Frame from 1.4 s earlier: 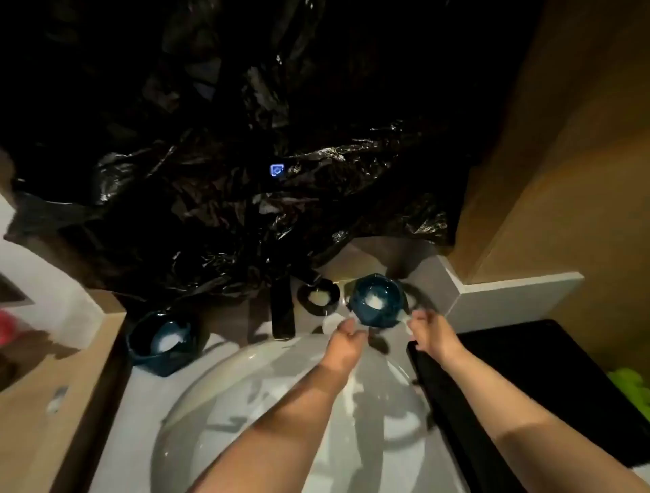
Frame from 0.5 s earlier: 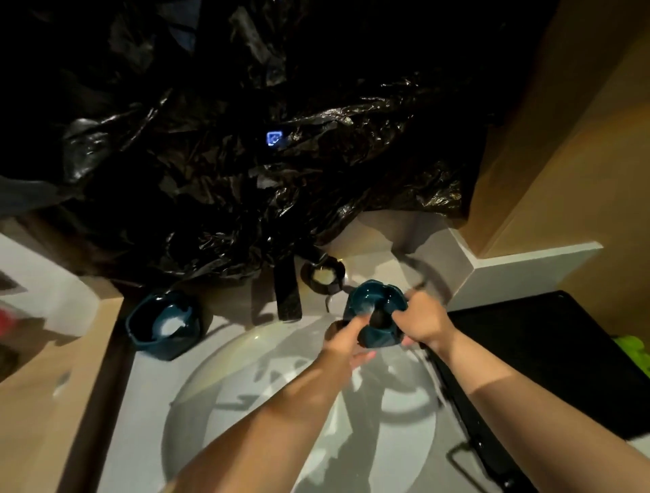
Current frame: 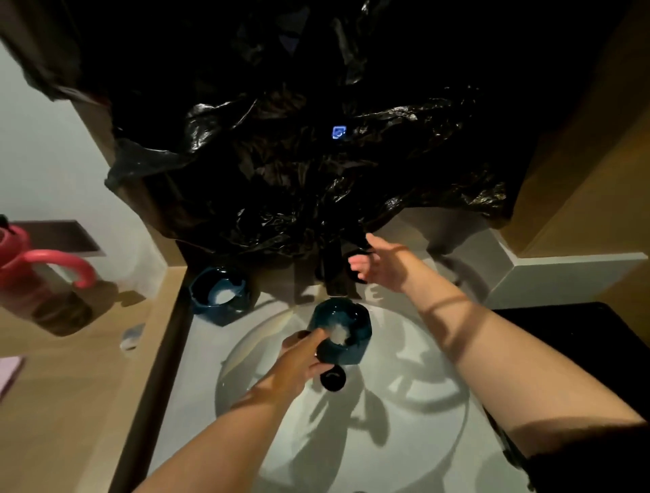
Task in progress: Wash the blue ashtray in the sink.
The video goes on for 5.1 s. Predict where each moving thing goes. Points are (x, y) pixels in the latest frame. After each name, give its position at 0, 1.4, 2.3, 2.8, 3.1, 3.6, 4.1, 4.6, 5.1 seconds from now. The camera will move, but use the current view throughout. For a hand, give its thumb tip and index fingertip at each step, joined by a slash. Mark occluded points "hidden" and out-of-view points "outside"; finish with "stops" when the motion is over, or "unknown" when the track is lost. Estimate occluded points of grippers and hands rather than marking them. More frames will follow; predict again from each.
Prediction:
blue ceramic ashtray: (340, 330) (332, 325) (335, 340) (334, 344) (332, 332) (338, 340) (339, 327) (340, 330) (340, 339)
left hand: (325, 329)/(329, 331) (320, 335)/(318, 325) (324, 330)/(325, 333) (324, 338)/(326, 332) (319, 327)/(316, 320) (333, 341)/(333, 321) (329, 331)/(327, 313) (340, 337)/(331, 313) (340, 334)/(333, 313)
right hand: (365, 237)/(361, 247) (388, 276)/(373, 293) (349, 330)/(345, 329) (350, 326)/(346, 327) (345, 334)/(341, 320) (351, 323)/(345, 307) (354, 323)/(345, 321) (354, 324)/(345, 321) (357, 328)/(351, 325)

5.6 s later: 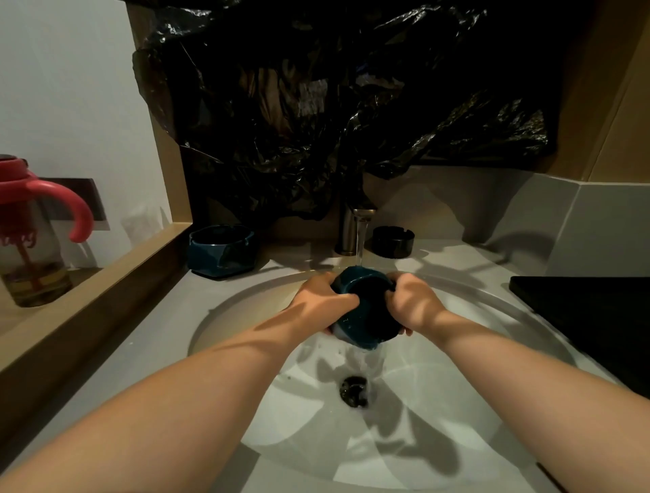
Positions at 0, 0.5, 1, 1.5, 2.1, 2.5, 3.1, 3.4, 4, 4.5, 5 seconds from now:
blue ceramic ashtray: (365, 306) (363, 302) (368, 296) (358, 299) (365, 308) (371, 308) (368, 306) (362, 302) (348, 305) stops
left hand: (355, 296)/(354, 284) (349, 299)/(350, 278) (363, 299)/(353, 271) (336, 308)/(338, 303) (339, 287)/(347, 311) (339, 278)/(348, 311) (355, 273)/(355, 294) (347, 269)/(351, 285) (347, 264)/(334, 288) stops
right hand: (386, 289)/(380, 292) (382, 292)/(379, 292) (388, 299)/(381, 304) (379, 287)/(385, 307) (373, 284)/(384, 304) (385, 291)/(390, 308) (387, 292)/(393, 300) (377, 279)/(378, 299) (360, 326)/(342, 327) (375, 328)/(359, 320) (367, 328)/(361, 337)

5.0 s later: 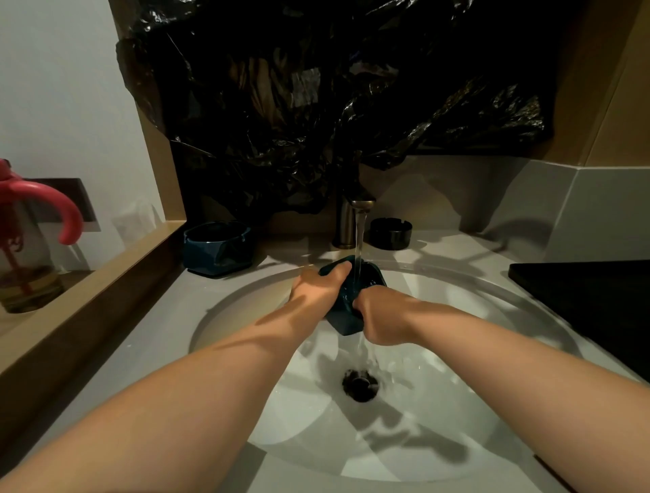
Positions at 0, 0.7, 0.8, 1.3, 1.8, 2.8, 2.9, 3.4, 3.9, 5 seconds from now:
blue ceramic ashtray: (350, 295) (351, 302) (349, 299) (349, 300) (368, 290) (364, 287) (368, 289) (363, 295) (365, 293) (362, 309)
left hand: (347, 260)/(335, 281) (346, 259)/(339, 282) (350, 254)/(336, 281) (343, 264)/(341, 282) (324, 273)/(334, 303) (361, 266)/(352, 274) (367, 276)/(358, 274) (374, 301)/(351, 269) (373, 301)/(354, 261) (353, 324)/(354, 284)
right hand: (369, 322)/(363, 331) (364, 316)/(333, 291) (359, 317)/(343, 311) (341, 312)/(342, 315) (383, 270)/(371, 273) (372, 263)/(363, 264) (377, 253)/(362, 266) (380, 275)/(369, 291) (373, 260)/(362, 275) (357, 314)/(350, 274)

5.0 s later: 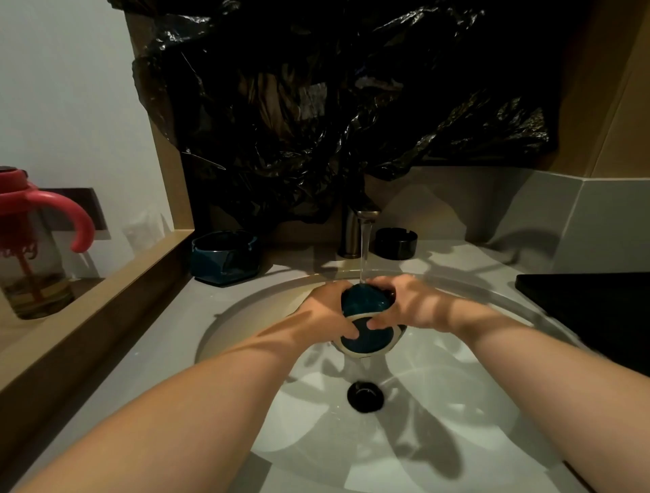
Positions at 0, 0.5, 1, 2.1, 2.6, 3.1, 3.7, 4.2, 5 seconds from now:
blue ceramic ashtray: (368, 319) (371, 303) (366, 288) (365, 300) (358, 297) (359, 292) (368, 290) (373, 278) (363, 289)
left hand: (359, 334)/(360, 294) (366, 318)/(355, 280) (360, 308)/(347, 272) (361, 318)/(347, 278) (362, 314)/(346, 275) (362, 309)/(344, 276) (354, 269)/(358, 284) (346, 256)/(350, 259) (341, 259)/(352, 278)
right hand: (363, 324)/(356, 284) (386, 267)/(374, 281) (387, 261)/(369, 266) (365, 295)/(359, 255) (365, 300)/(354, 257) (378, 283)/(359, 245) (372, 267)/(369, 275) (384, 260)/(373, 272) (378, 241)/(365, 253)

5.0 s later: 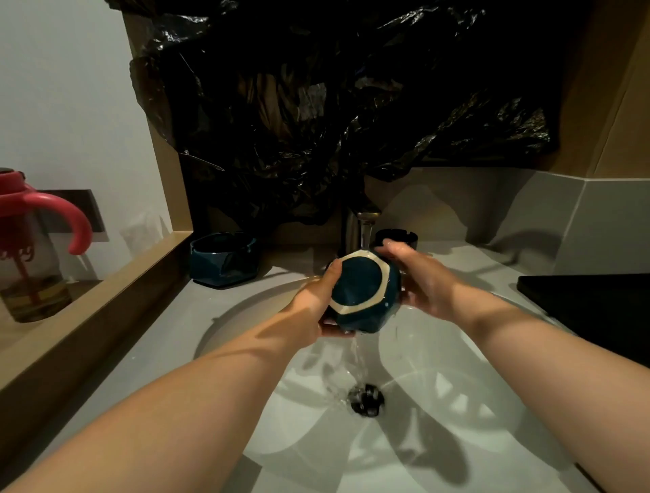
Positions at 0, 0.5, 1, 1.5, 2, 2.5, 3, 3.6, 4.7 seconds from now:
blue ceramic ashtray: (363, 291) (349, 300) (368, 309) (375, 297) (365, 301) (362, 291) (367, 303) (366, 301) (374, 296)
left hand: (341, 261)/(352, 280) (330, 278)/(343, 303) (348, 277)/(351, 306) (357, 272)/(357, 272) (340, 277)/(354, 293) (327, 265)/(345, 279) (342, 264)/(351, 283) (350, 310)/(349, 281) (365, 295)/(361, 285)
right hand: (378, 242)/(365, 254) (374, 310)/(346, 255) (379, 294)/(379, 289) (394, 292)/(392, 305) (378, 280)/(378, 305) (379, 277)/(381, 275) (391, 307)/(380, 313) (378, 284)/(365, 263) (386, 275)/(386, 258)

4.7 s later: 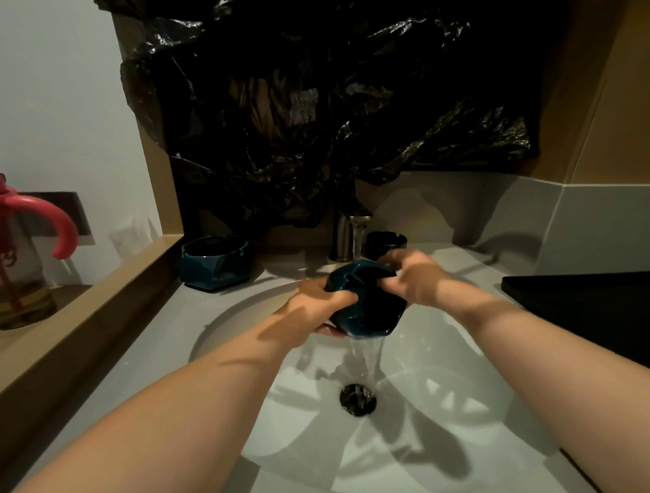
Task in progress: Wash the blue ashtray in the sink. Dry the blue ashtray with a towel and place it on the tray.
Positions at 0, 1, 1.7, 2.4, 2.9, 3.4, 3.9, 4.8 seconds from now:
blue ceramic ashtray: (366, 298) (387, 296) (394, 315) (429, 330) (431, 332) (380, 315) (410, 310) (402, 331)
dark brown towel: hidden hidden outside outside outside (473, 378) (509, 357) (464, 315)
left hand: (357, 297)/(353, 287) (376, 312)/(370, 263) (393, 334)/(369, 289) (430, 330)/(395, 330) (429, 328)/(398, 329) (365, 295)/(359, 306) (396, 345)/(353, 281) (400, 350)/(382, 280)
right hand: (377, 277)/(377, 260) (401, 314)/(381, 251) (422, 306)/(408, 235) outside outside (451, 367)/(396, 298) (470, 337)/(446, 325) (418, 289)/(424, 261)

